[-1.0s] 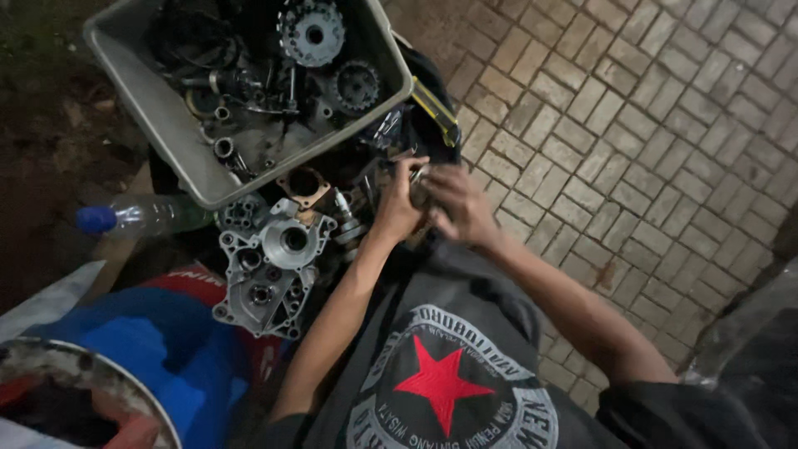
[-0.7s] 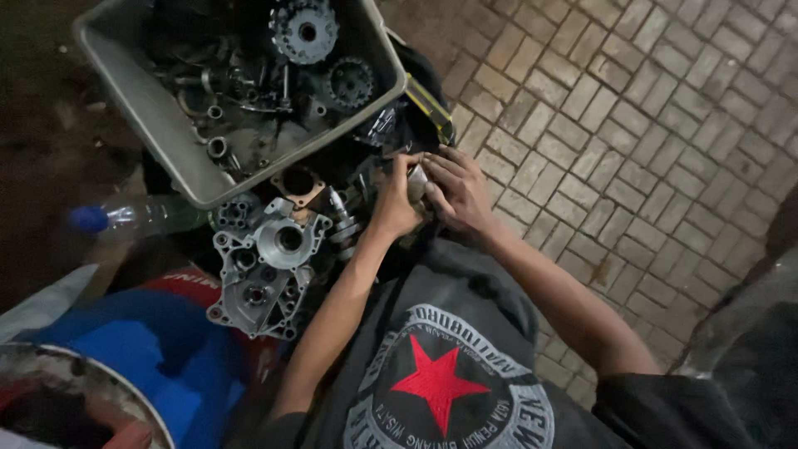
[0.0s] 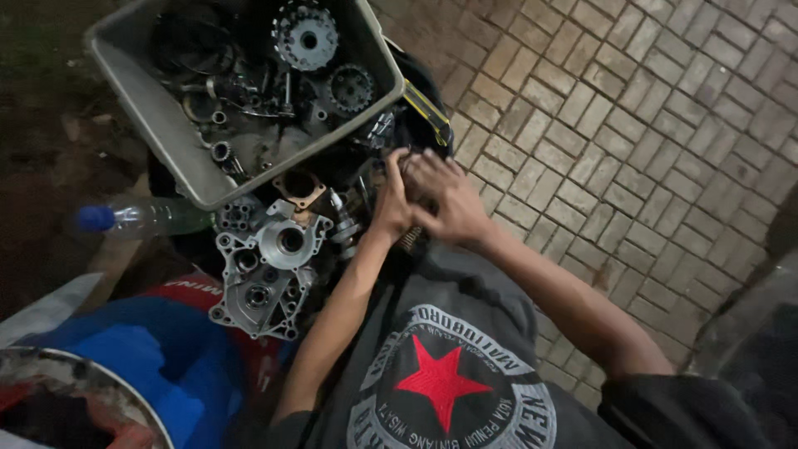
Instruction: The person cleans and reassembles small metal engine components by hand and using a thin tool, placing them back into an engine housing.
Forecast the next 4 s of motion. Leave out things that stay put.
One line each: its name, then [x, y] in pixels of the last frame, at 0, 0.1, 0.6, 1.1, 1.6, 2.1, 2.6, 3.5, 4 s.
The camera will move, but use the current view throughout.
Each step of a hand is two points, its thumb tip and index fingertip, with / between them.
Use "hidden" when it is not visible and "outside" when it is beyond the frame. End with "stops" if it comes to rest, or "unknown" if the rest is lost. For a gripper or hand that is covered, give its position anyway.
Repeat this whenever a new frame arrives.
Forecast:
left hand: [429, 206]/[410, 147] [420, 204]/[408, 144] [439, 196]/[413, 145] [429, 201]/[412, 147] [423, 201]/[414, 154] [421, 194]/[417, 153] [420, 198]/[419, 152] [431, 204]/[417, 153] [430, 209]/[430, 148]
right hand: [406, 212]/[407, 166] [403, 206]/[411, 161] [411, 199]/[415, 156] [413, 207]/[422, 155] [429, 189]/[428, 167] [435, 187]/[422, 170] [432, 190]/[416, 182] [449, 182]/[455, 179] [445, 185]/[450, 187]

